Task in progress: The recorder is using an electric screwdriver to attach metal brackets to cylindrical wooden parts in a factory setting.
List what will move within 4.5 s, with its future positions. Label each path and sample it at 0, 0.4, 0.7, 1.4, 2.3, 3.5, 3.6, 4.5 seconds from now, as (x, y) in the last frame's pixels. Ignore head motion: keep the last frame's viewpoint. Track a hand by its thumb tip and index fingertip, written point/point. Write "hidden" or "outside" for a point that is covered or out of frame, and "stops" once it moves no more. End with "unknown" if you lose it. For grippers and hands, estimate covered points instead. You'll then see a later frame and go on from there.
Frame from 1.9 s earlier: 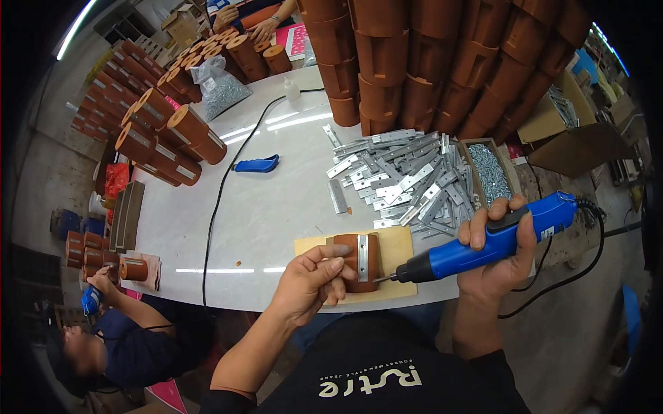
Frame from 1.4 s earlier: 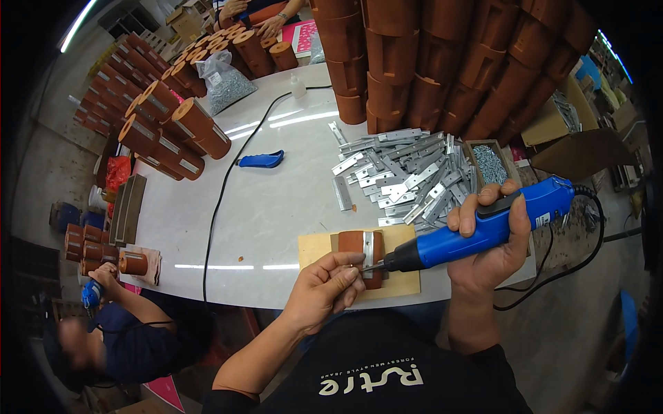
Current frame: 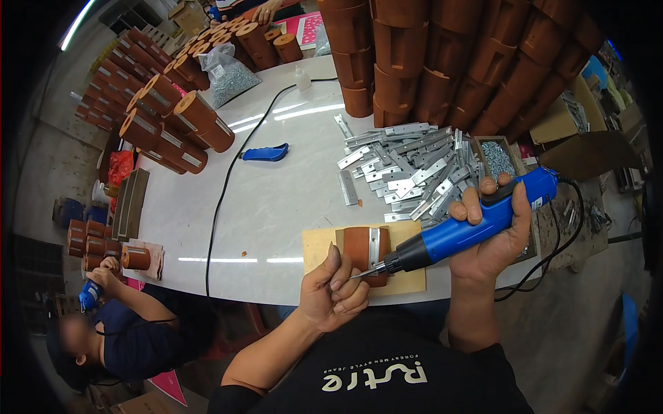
blue electric screwdriver: (471, 225) (465, 222) (460, 219) (493, 223) (477, 215) (453, 207) (454, 205) (493, 219)
left hand: (328, 244)/(331, 285) (331, 256)/(333, 293) (336, 266)/(335, 302) (351, 256)/(344, 239) (380, 246)/(372, 239) (380, 243)/(369, 237) (380, 245)/(371, 233) (309, 228)/(350, 230)
right hand: (523, 189)/(508, 178) (515, 183)/(500, 179) (504, 178)/(490, 179) (524, 204)/(516, 181) (458, 209)/(472, 175) (404, 211)/(424, 183) (404, 210)/(423, 182) (526, 210)/(502, 172)

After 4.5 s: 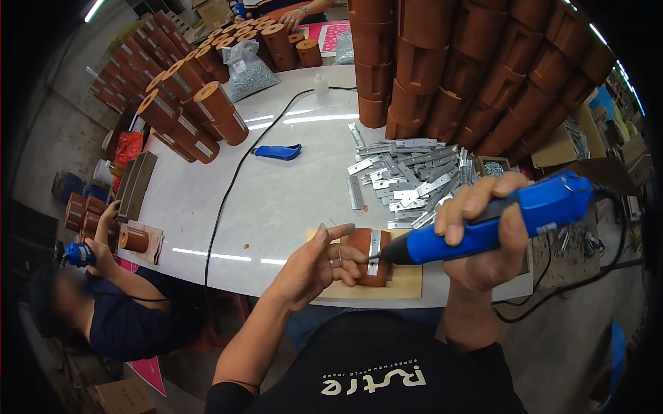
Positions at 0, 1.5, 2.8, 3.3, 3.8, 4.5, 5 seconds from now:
blue electric screwdriver: (492, 223) (478, 235) (471, 252) (469, 266) (462, 278) (449, 276) (552, 247)
left hand: (319, 224)/(356, 232) (347, 255)/(362, 268) (380, 276)/(382, 257) (377, 274)/(382, 258) (378, 277)/(380, 245) (380, 285)/(366, 229) (371, 288)/(383, 227)
right hand: (521, 216)/(502, 182) (520, 222)/(503, 193) (447, 249)/(462, 222) (443, 269)/(459, 239) (412, 283)/(441, 250) (396, 292)/(414, 253) (569, 235)/(569, 216)

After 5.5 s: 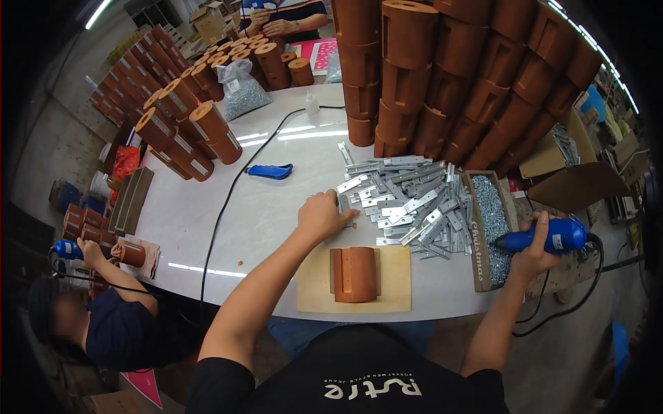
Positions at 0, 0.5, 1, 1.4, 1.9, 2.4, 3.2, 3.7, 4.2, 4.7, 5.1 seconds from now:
blue electric screwdriver: (545, 238) (561, 257) (558, 261) (561, 260) (558, 255) (563, 256) (468, 228) (464, 235) (458, 239) (461, 240) (465, 233)
silver metal bracket: (343, 203) (347, 201) (342, 234) (342, 229) (347, 245) (356, 275) (359, 272) stops
left hand: (354, 216)/(331, 203) (344, 208)/(345, 199) (343, 228)/(345, 219) (346, 225)/(352, 215) (348, 243)/(355, 230) (362, 305)/(355, 241) (357, 248)/(371, 268) (335, 262)/(345, 268) (339, 258)/(344, 277) (347, 263)/(352, 274) (363, 270)/(365, 259)
right hand: (546, 215)/(550, 215) (576, 240)/(574, 236) (581, 243)/(574, 238) (583, 242)/(580, 239) (578, 236)/(571, 233) (588, 241)/(582, 239) (507, 198)/(489, 193) (511, 207)/(496, 196) (502, 214)/(488, 200) (503, 218)/(489, 204) (490, 215)/(481, 197)

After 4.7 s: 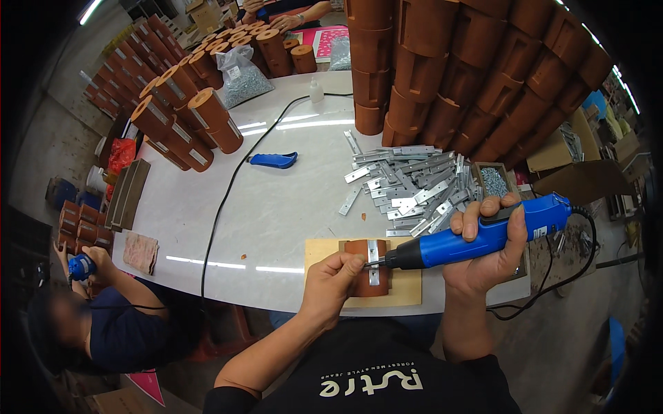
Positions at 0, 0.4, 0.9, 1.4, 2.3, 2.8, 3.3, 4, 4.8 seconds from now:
blue electric screwdriver: (482, 234) (488, 227) (481, 216) (471, 211) (467, 219) (466, 228) (457, 222) (449, 238) (465, 232)
left hand: (360, 257)/(364, 267) (375, 264)/(377, 252) (384, 258)/(382, 246) (383, 260)/(379, 247) (376, 261)/(378, 246) (380, 260)/(380, 244) (376, 261)/(377, 245) (371, 265)/(366, 241) (329, 263)/(335, 270)
right hand: (524, 213)/(510, 198) (513, 209)/(503, 191) (475, 200)/(480, 184) (441, 201)/(452, 186) (430, 216)/(448, 197) (432, 228)/(445, 203) (415, 225)/(433, 202) (397, 299)/(395, 225) (405, 267)/(420, 229)

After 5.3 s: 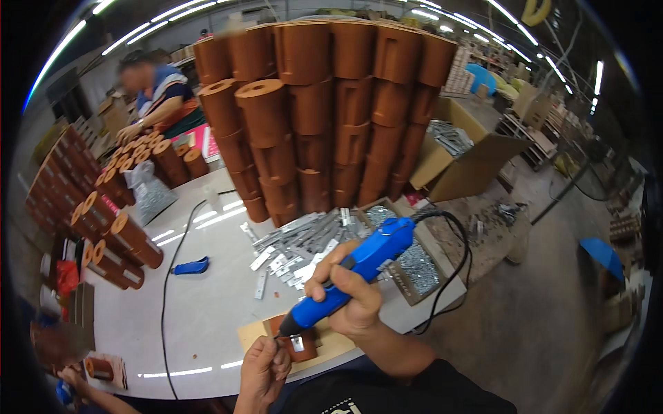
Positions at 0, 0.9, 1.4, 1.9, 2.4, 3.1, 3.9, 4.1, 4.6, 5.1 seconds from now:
blue electric screwdriver: (350, 273) (353, 273) (346, 277) (344, 304) (343, 313) (342, 327) (335, 334) (351, 316) (331, 303) (327, 319)
silver metal bracket: (296, 339) (296, 339) (296, 339) (294, 332) (292, 329) (290, 328) (292, 329) (288, 326) (296, 334) (295, 331)
left hand: (267, 338)/(275, 347) (257, 336)/(267, 348) (267, 343)/(282, 356) (297, 354)/(284, 338) (305, 345)/(301, 340) (305, 345)/(301, 339) (306, 347)/(293, 331) (287, 346)/(278, 333) (228, 337)/(244, 341) (293, 335)/(268, 332)
right hand: (340, 270)/(337, 257) (343, 265)/(337, 257) (346, 276)/(332, 249) (339, 303)/(338, 276) (331, 321)/(334, 292) (313, 347)/(316, 315) (295, 366)/(291, 337) (309, 357)/(300, 329) (309, 317)/(313, 313) (309, 327)/(311, 320)

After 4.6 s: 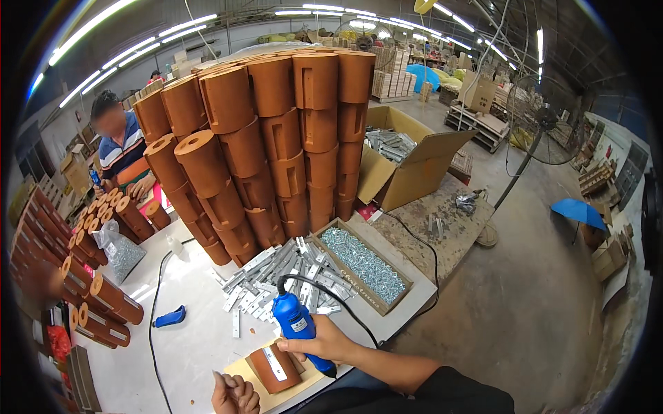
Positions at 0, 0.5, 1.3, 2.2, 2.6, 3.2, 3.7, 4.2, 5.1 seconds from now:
blue electric screwdriver: (300, 329) (304, 344) (319, 335) (338, 328) (357, 315) (321, 341) (307, 356) (306, 358) (296, 348)
brown wooden cylinder: (273, 368) (273, 367) (161, 356) (157, 346) stops
brown wooden cylinder: (204, 162) (204, 162) (204, 162) (200, 158) (196, 187) (268, 362) (267, 365) (268, 367) (273, 365)
silver metal bracket: (275, 363) (278, 361) (167, 356) hidden hidden hidden hidden hidden hidden
silver metal bracket: (236, 323) (236, 323) (236, 323) (236, 323) (236, 323) (236, 323) (236, 323) (236, 323) (244, 342)
left hand: (216, 377)/(231, 378) (277, 365)/(255, 366) (177, 353)/(162, 364) (225, 174)/(179, 172) (217, 206)/(181, 187) (260, 373)/(278, 354) (253, 371)/(248, 343) (267, 353)/(255, 349) (244, 343)/(241, 349)
right hand: (282, 346)/(287, 341) (288, 355)/(290, 347) (310, 352)/(300, 334) (325, 345)/(318, 329) (342, 330)/(336, 310) (311, 356)/(302, 340) (298, 372)/(300, 360) (298, 374)/(305, 363) (287, 369)/(285, 356)

